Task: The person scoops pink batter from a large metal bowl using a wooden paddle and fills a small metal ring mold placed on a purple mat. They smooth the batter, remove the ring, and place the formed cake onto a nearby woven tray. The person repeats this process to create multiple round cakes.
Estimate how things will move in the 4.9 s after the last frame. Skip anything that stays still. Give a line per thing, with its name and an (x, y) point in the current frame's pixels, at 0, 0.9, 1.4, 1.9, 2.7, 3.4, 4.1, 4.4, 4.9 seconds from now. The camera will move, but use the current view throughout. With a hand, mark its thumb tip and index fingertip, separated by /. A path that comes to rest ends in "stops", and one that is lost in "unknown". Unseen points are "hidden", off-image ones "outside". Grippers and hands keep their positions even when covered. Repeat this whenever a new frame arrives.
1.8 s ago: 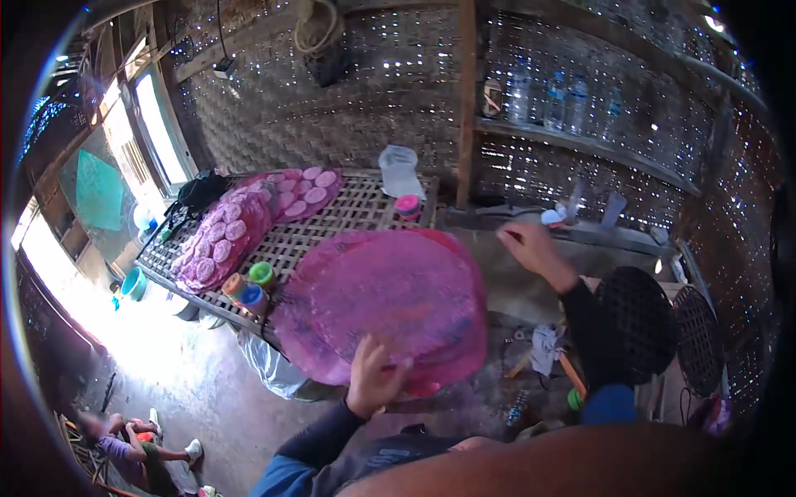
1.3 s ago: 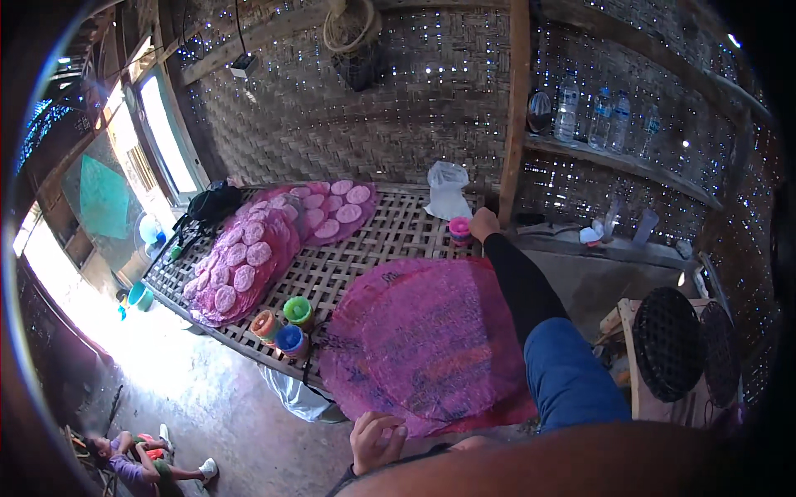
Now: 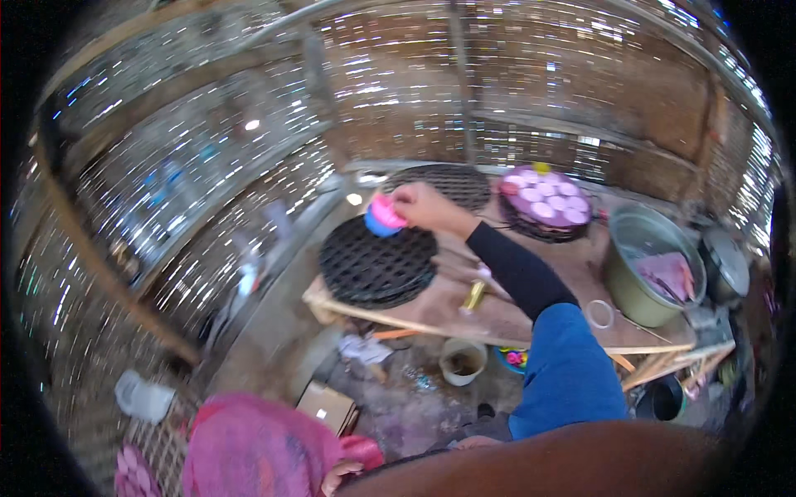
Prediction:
small pink plastic cup: (388, 210) (587, 192) (584, 185) (567, 217) stops
small blue plastic cup: (379, 222) (587, 195) stops
round black woven tray: (378, 258) (378, 258) (378, 258) (378, 258) (384, 251) (536, 200) (522, 298) (504, 299) (510, 291)
round purple plastic mat: (259, 454) (259, 454) (259, 454) (259, 454) (259, 454) (259, 454) (259, 454) (259, 454) (244, 473)
brass press barrel with wooden handles: (476, 290) (476, 290) (476, 290) (476, 290) (476, 290) (479, 295) (375, 260) (390, 260) (390, 260)
white plunger with wooden handle: (488, 270) (488, 270) (488, 270) (488, 270) (488, 270) (485, 283) (378, 244) (387, 244) (387, 244)
left hand: (354, 461)/(345, 452) (461, 294)/(459, 288) (453, 287)/(449, 283) (431, 302)/(431, 299) (405, 340)/(403, 339) (482, 314)/(465, 306) (390, 269)/(372, 275) (397, 296)/(373, 284) (308, 466)/(270, 463)
right hand: (394, 208)/(393, 210) (592, 195)/(592, 197) (590, 191)/(590, 193) (564, 209)/(564, 209) (417, 223)/(422, 226) (612, 228)/(614, 219) (591, 298)/(590, 288) (568, 295)/(564, 288) (490, 304)/(484, 300)

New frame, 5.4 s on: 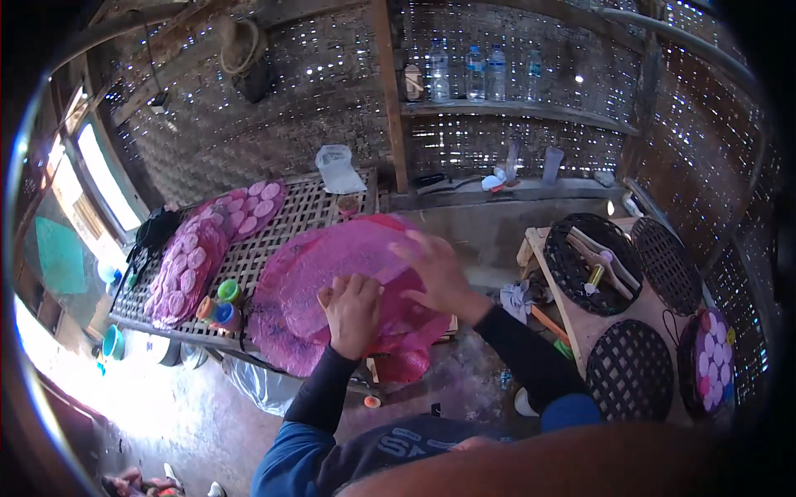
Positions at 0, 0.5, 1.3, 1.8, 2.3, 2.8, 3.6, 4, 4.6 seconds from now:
round purple plastic mat: (348, 276) (550, 240) (621, 383) stops
brass press barrel with wooden handles: (599, 268) (599, 268) (599, 268) (599, 268) (580, 270) (595, 269) (642, 337) (630, 350) (623, 354)
white plunger with wooden handle: (608, 256) (608, 256) (608, 256) (608, 256) (590, 258) (611, 255) (661, 341) (647, 349) (638, 353)
white ring mold: (638, 475) (638, 475) (638, 475) (638, 475) (635, 479) (615, 360) stops
left hand: (381, 294)/(376, 288) (497, 350)/(495, 315) (590, 371)/(576, 365) (591, 276)/(589, 261) (581, 276)/(571, 276) (599, 289)/(599, 281) (644, 244)/(670, 254) (639, 273)/(648, 281) (628, 280)/(632, 290)
right hand: (411, 276)/(410, 256) (646, 266)/(639, 267) (647, 421)/(647, 427) (653, 427)/(654, 434) (615, 487)/(619, 488) (609, 384)/(610, 378) (663, 373)/(634, 389) (656, 366)/(627, 386) (645, 370)/(619, 393)

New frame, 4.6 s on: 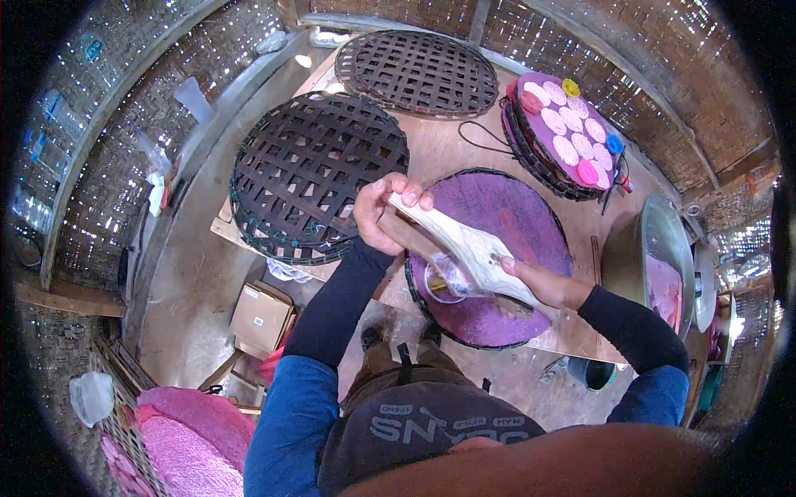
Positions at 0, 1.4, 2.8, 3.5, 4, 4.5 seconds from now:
brass press barrel with wooden handles: (455, 270) (457, 268) (350, 257) (351, 251) (372, 249) (510, 286)
white plunger with wooden handle: (476, 250) (471, 252) (359, 224) (358, 219) (382, 219) (534, 308)
white ring mold: (446, 280) (446, 280) (446, 280) (448, 274) (486, 306) hidden
left hand: (376, 182)/(394, 193) (374, 176)/(384, 196) (379, 262)/(369, 232) (384, 253)/(373, 228) (403, 258)/(397, 232) (527, 315)/(551, 288)
right hand: (505, 259)/(490, 295) (498, 263)/(517, 295) (478, 299)/(475, 272) (446, 303)/(463, 250) (482, 327)/(511, 275) (634, 232)/(622, 220)

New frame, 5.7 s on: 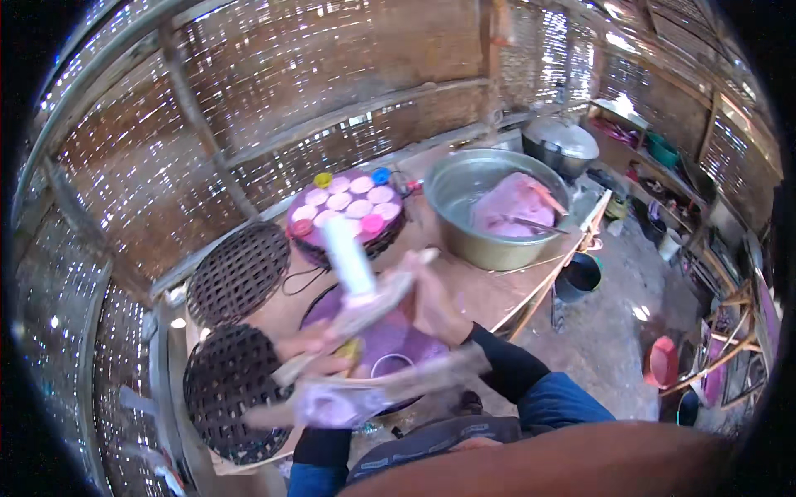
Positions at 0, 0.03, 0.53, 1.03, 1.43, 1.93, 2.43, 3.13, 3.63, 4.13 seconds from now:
brass press barrel with wooden handles: (338, 403) (330, 403) (365, 336) (398, 272) (370, 262) (385, 279) (351, 261) (309, 298) (322, 333) (350, 341)
white plunger with wooden handle: (361, 302) (350, 305) (341, 268) (367, 251) (339, 247) (312, 264) (301, 268) (406, 297) (444, 284) (443, 289)
long narrow batter spatula: (535, 225) (535, 225) (528, 221) (494, 194) (442, 249) (423, 260) (406, 271) (529, 221) stops
left hand: (346, 356)/(332, 331) (328, 353)/(312, 331) (341, 295)/(322, 287) (398, 259)/(381, 253) (382, 257)/(362, 240) (369, 272)/(357, 268) (342, 256)/(319, 254) (323, 317)/(326, 280) (338, 326)/(319, 323) (379, 337)/(355, 328)
right hand: (414, 255)/(400, 264) (410, 269)/(400, 274) (521, 227)/(524, 222) (524, 195)/(514, 191) (483, 256)/(468, 240) (445, 281)/(428, 269) (442, 283)/(436, 270) (443, 253)/(418, 277) (451, 272)/(429, 272) (439, 304)/(432, 242)

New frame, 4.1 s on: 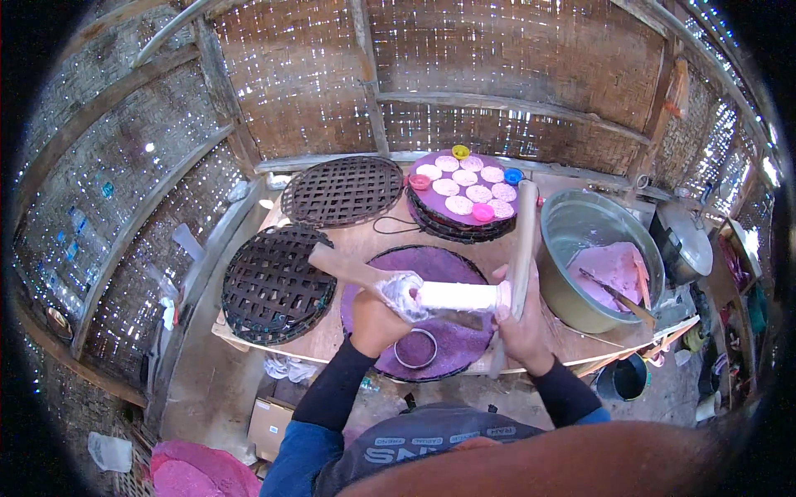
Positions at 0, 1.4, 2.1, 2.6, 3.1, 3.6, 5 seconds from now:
brass press barrel with wooden handles: (403, 294) (415, 313) (405, 336) (414, 338) (410, 327) (405, 338) (331, 336)
white plunger with wooden handle: (507, 299) (446, 289) (421, 318) (428, 321) (426, 314) (417, 323) (343, 312)
left hand: (428, 306)/(414, 286) (375, 313)/(400, 267) (338, 284)/(347, 289) (345, 290)/(356, 295) (347, 281)/(354, 291) (338, 290)/(345, 300) (363, 331)/(355, 311)
right hand: (495, 310)/(524, 254) (487, 315)/(467, 345) (457, 319)/(463, 355) (466, 324)/(467, 348) (460, 320)/(493, 341) (449, 326)/(486, 350) (428, 373)/(424, 329)

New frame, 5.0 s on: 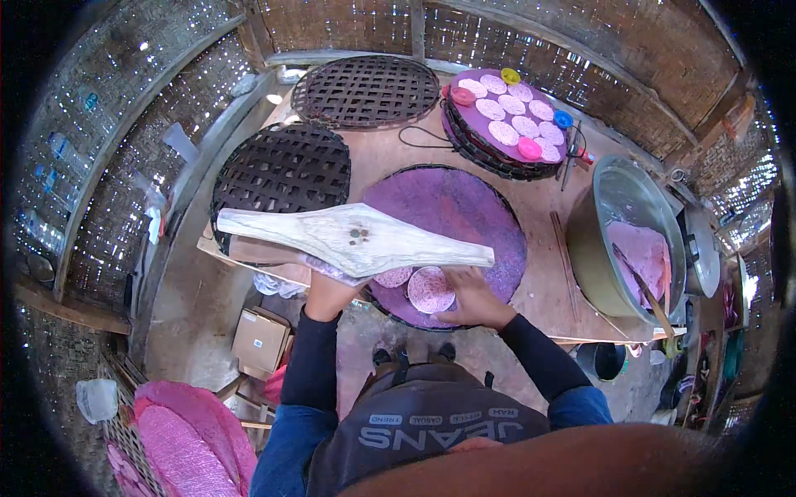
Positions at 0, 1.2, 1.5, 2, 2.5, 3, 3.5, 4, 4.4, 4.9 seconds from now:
round black woven tray: (443, 247) (443, 247) (443, 263) (463, 245) (454, 247) stops
round purple plastic mat: (443, 247) (443, 247) (444, 263) (464, 245) (455, 246) stops
brass press barrel with wooden handles: (338, 267) (313, 255) (279, 258) (290, 252) (409, 269) (468, 301) (453, 291) (454, 301) (468, 260) (492, 249)
white plunger with wooden handle: (357, 239) (323, 224) (272, 228) (291, 221) (429, 239) (536, 299) (660, 293) (539, 197) (503, 170) (505, 170)
long narrow batter spatula: (643, 288) (643, 288) (643, 288) (643, 288) (643, 288) (643, 288) (644, 294) (644, 300) (633, 269) (643, 239)
left hand: (379, 266)/(372, 238) (350, 250)/(336, 224) (303, 251)/(284, 226) (327, 243)/(311, 220) (464, 278)/(471, 241) (450, 303)/(469, 281) (468, 319)/(473, 297) (495, 253)/(487, 224) (481, 222)/(463, 198) (496, 215)/(479, 196)
right hand: (437, 317)/(442, 266) (507, 231)/(519, 222) (520, 237)/(506, 242) (518, 289)/(500, 286) (535, 254)/(543, 243) (528, 256)/(551, 222) (719, 287)/(723, 281) (618, 273)/(621, 271) (652, 279)/(653, 282) (638, 237)/(637, 237)

